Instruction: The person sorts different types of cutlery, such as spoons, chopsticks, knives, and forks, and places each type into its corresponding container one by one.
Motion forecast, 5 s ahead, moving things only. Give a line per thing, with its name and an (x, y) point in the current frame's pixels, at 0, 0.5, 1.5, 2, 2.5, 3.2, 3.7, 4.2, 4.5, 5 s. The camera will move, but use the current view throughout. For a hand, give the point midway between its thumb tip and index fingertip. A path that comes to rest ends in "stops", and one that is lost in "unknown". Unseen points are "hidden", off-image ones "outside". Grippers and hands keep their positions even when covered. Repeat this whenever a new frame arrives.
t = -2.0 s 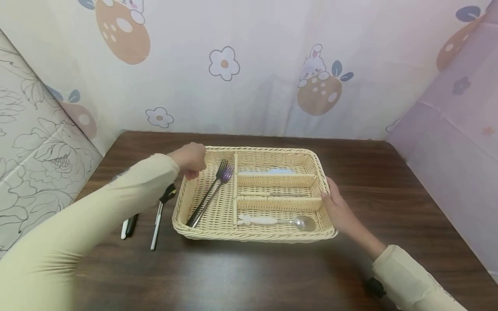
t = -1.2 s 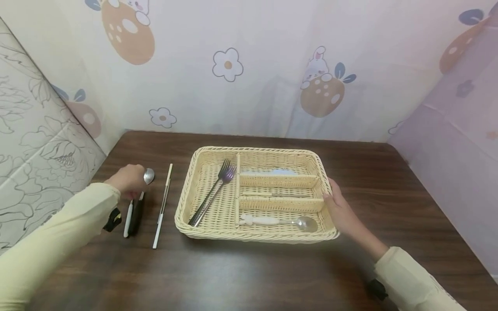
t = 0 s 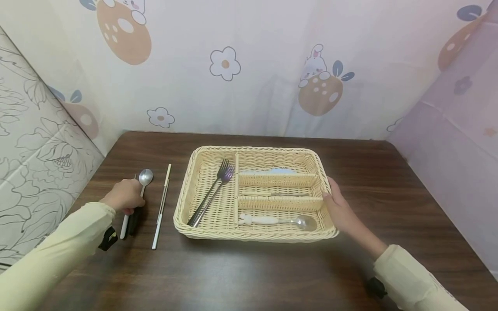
dark-handled metal spoon: (138, 200) (142, 198) (164, 171) (186, 171) (218, 181) (261, 200) (278, 222) (280, 225) stops
left hand: (143, 203) (145, 200) (163, 173) (186, 175) (214, 184) (257, 207) (281, 223) (286, 226) (290, 226) (266, 198)

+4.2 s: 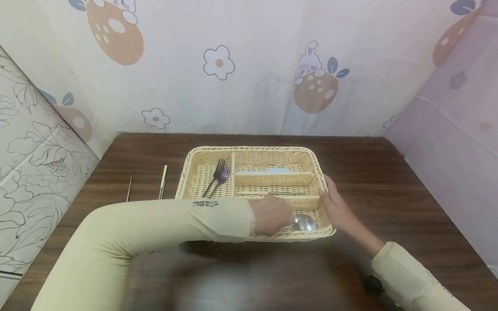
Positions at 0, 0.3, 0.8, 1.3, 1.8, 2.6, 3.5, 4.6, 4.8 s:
white-handled metal chopstick: (128, 195) (128, 195) (128, 195) (128, 195) (108, 211) (115, 186) (180, 169) (221, 166) (237, 163)
left hand: (284, 225) (287, 226) (262, 198) (132, 186) (127, 217) (128, 196) (178, 176) (227, 166) (235, 168)

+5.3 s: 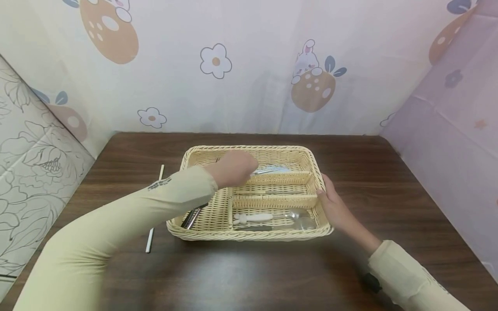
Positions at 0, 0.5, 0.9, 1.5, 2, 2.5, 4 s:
white-handled metal chopstick: (251, 174) (264, 181) (265, 186) (267, 192) stops
cream-handled metal chopstick: (161, 175) (161, 175) (161, 175) (161, 175) (161, 175) hidden (148, 197)
left hand: (255, 176) (269, 185) (272, 186) (275, 190) (275, 189) (224, 167) (154, 196)

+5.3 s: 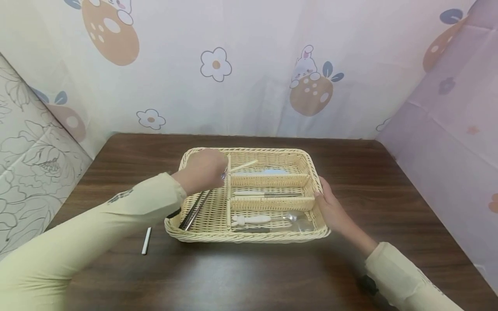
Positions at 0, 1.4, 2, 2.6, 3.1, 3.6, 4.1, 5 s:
cream-handled metal chopstick: (224, 174) (266, 187) (267, 192) stops
white-handled metal chopstick: (149, 232) (149, 232) (149, 232) (149, 232) (149, 232) (154, 219) (156, 220) (180, 170)
left hand: (225, 178) (283, 187) (283, 188) (245, 173) (179, 176) (157, 219) (159, 221) (179, 174)

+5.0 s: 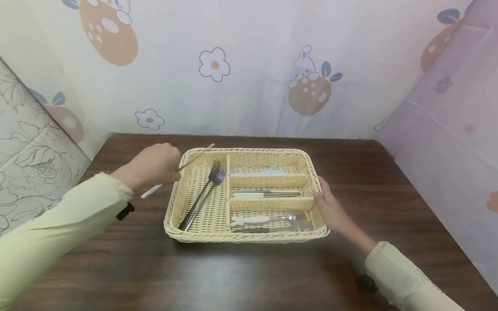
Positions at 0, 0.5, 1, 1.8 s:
white-handled metal chopstick: (178, 170) (242, 177) (267, 182) hidden
left hand: (178, 174) (247, 178) (274, 186) unknown

